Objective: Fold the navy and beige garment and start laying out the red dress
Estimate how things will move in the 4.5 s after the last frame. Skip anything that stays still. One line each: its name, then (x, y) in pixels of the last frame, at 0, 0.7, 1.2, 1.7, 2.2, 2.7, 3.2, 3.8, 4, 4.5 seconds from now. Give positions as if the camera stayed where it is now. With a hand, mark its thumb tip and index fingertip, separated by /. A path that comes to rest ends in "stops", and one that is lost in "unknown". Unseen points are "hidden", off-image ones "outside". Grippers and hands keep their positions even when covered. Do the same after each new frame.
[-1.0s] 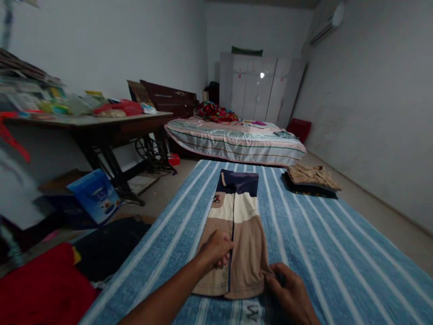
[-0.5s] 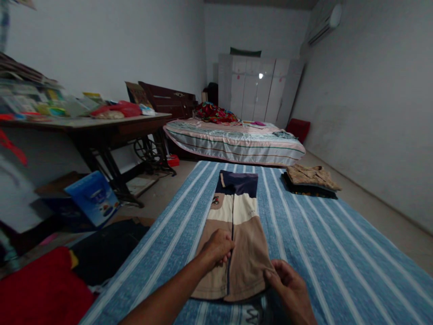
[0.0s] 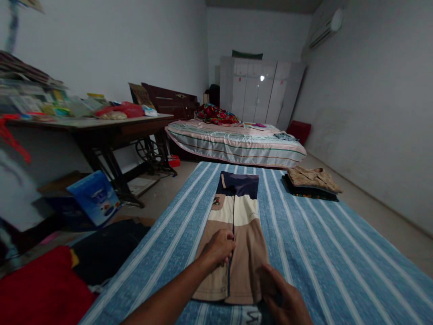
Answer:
left hand: (235, 246)/(236, 241) (235, 243)/(235, 231) (240, 224)/(239, 222) (244, 221)/(241, 220) (245, 245)/(241, 240) (228, 246)/(225, 247) (224, 248)/(222, 251) stops
right hand: (269, 298)/(258, 269) (269, 280)/(266, 272) (269, 280)/(266, 271) (269, 280)/(267, 273) (269, 284)/(268, 269) (271, 287)/(261, 270) (275, 291)/(262, 281) stops

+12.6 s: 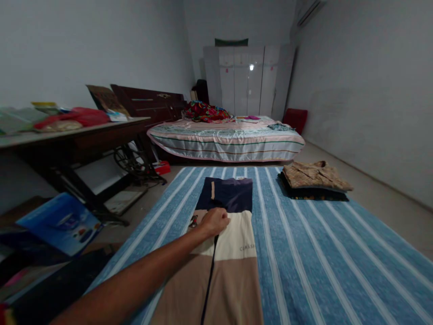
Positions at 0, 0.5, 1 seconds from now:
navy, cream and beige garment: (221, 248) (219, 265) (217, 269)
left hand: (227, 220)/(226, 222) (225, 247)/(220, 251) (224, 254)/(215, 259)

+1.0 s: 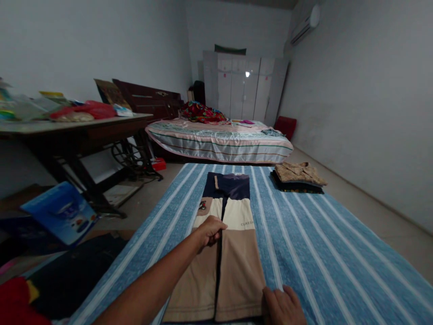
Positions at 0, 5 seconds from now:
navy, cream and beige garment: (225, 234) (225, 225)
left hand: (229, 226)/(222, 229) (248, 204)/(250, 206)

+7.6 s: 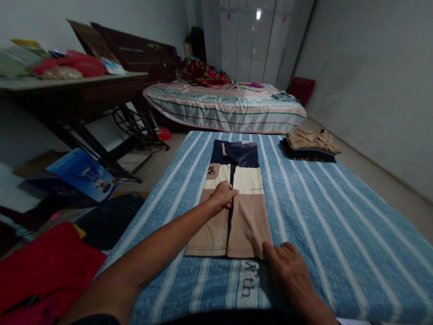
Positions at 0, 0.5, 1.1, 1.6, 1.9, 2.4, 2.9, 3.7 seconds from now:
left hand: (239, 193)/(236, 192) (234, 214)/(233, 209) (227, 227)/(226, 210) (245, 242)/(244, 219) (245, 246)/(244, 219) (246, 247)/(246, 217) (242, 248)/(246, 221) (241, 248)/(243, 220)
right hand: (276, 257)/(263, 246) (274, 255)/(263, 247) (274, 259)/(261, 251) (273, 261)/(261, 252) (275, 263)/(262, 254) (247, 213)/(242, 201) (243, 209)/(248, 195) (241, 209)/(247, 196)

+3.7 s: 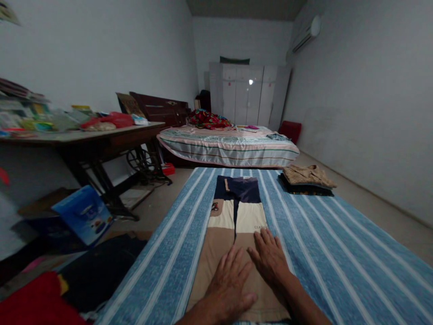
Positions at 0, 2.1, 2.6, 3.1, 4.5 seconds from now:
right hand: (250, 249)/(255, 233) (241, 202)/(248, 194) (240, 206)/(249, 198) stops

